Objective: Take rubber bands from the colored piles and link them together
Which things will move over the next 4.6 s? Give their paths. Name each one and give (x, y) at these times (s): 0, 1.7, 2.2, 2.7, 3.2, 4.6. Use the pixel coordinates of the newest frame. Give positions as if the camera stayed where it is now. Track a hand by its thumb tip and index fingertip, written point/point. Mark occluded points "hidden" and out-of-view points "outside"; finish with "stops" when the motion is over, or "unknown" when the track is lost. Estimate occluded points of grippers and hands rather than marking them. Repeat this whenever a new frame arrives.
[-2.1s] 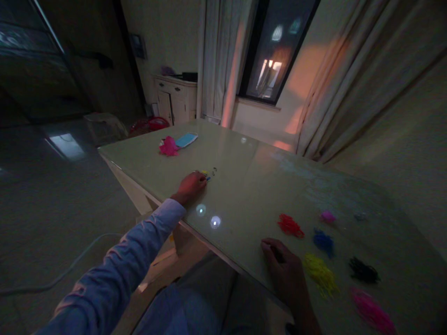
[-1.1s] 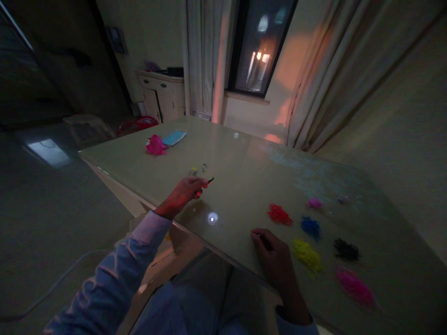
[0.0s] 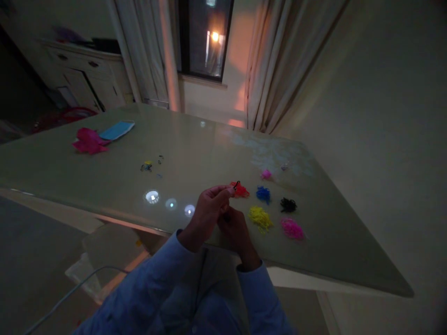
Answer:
left hand: (234, 189)/(233, 194) (285, 198)/(285, 202) (284, 193)/(284, 196) (214, 190)/(217, 191) (170, 195)/(177, 195) (168, 195)/(174, 195)

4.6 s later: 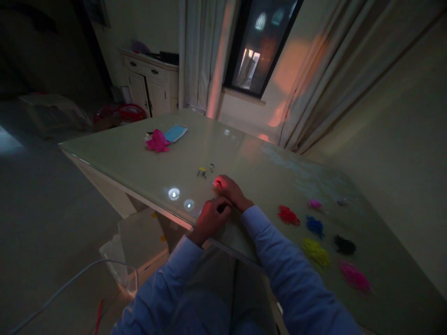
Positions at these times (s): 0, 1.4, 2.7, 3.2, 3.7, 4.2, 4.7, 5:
blue rubber band: hidden (321, 216) (324, 228) hidden hidden hidden hidden hidden
left hand: (227, 207)/(232, 208) (231, 205)/(228, 204) (229, 205)/(225, 202) (229, 204)/(225, 202) (230, 204)/(227, 202) (221, 194)/(221, 193) (197, 175)/(197, 175) (200, 172)/(200, 174)
right hand: (216, 184)/(214, 186) (321, 221)/(314, 221) (329, 230)/(323, 230) (329, 233)/(324, 232) (274, 241)/(270, 230) (270, 236)/(264, 231) stops

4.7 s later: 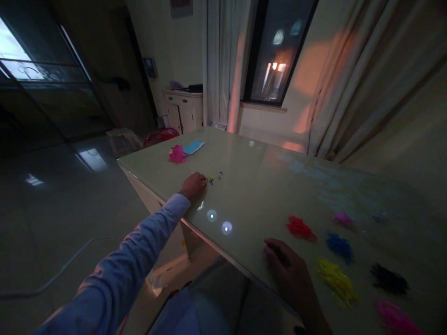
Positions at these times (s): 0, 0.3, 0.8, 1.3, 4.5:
black rubber band: (207, 180) (206, 180) (243, 197) (296, 225) hidden
left hand: (204, 182)/(206, 183) (206, 179)/(207, 181) (240, 194)/(239, 203) (299, 220)/(294, 229) (335, 231)/(329, 223)

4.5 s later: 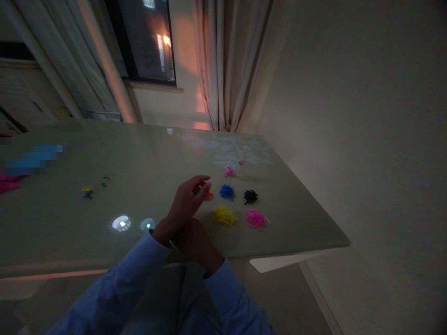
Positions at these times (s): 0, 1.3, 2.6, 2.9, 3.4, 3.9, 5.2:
black rubber band: (90, 196) (90, 196) (100, 191) (118, 195) (156, 201) (178, 201) (259, 189)
left hand: (210, 184)/(210, 180) (94, 219)/(103, 220) (86, 218)/(97, 218) (89, 218)/(99, 217) (90, 217)/(101, 217) (92, 217)/(102, 217) (95, 219)/(105, 217)
right hand: (170, 232)/(164, 232) (124, 199)/(124, 197) (97, 190)/(107, 198) (115, 194)/(127, 201) (156, 198)/(161, 207) (180, 198)/(182, 209) (262, 188)/(263, 194)

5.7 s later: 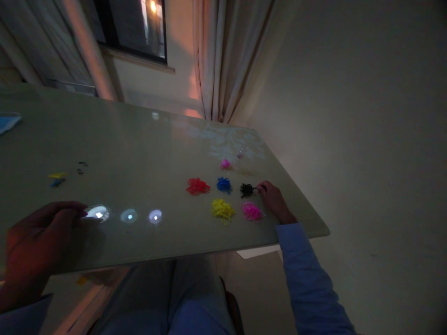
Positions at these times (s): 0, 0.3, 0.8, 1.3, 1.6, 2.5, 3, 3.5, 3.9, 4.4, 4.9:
blue rubber band: (58, 182) (58, 182) (58, 182) (58, 182) hidden hidden (49, 183) (44, 184) (63, 190) (135, 201) (175, 199)
right hand: (258, 187)/(257, 190) (261, 189)/(260, 191) (200, 218)/(199, 223) (184, 217)/(187, 220) (181, 220)/(184, 223) (184, 221)/(187, 222) (183, 221)/(186, 223) (181, 223)/(184, 225) (182, 223)/(183, 225) stops

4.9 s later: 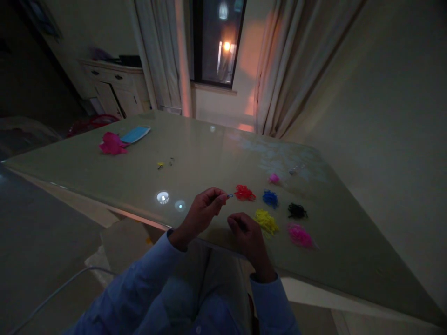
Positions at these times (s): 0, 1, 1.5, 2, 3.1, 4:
blue rubber band: (231, 195) (230, 194) (243, 200) (263, 191) (278, 199) hidden
left hand: (229, 195)/(226, 200) (232, 198)/(230, 199) (244, 206)/(240, 204) (261, 193)/(257, 194) (270, 198)/(271, 202) (173, 189)/(177, 187)

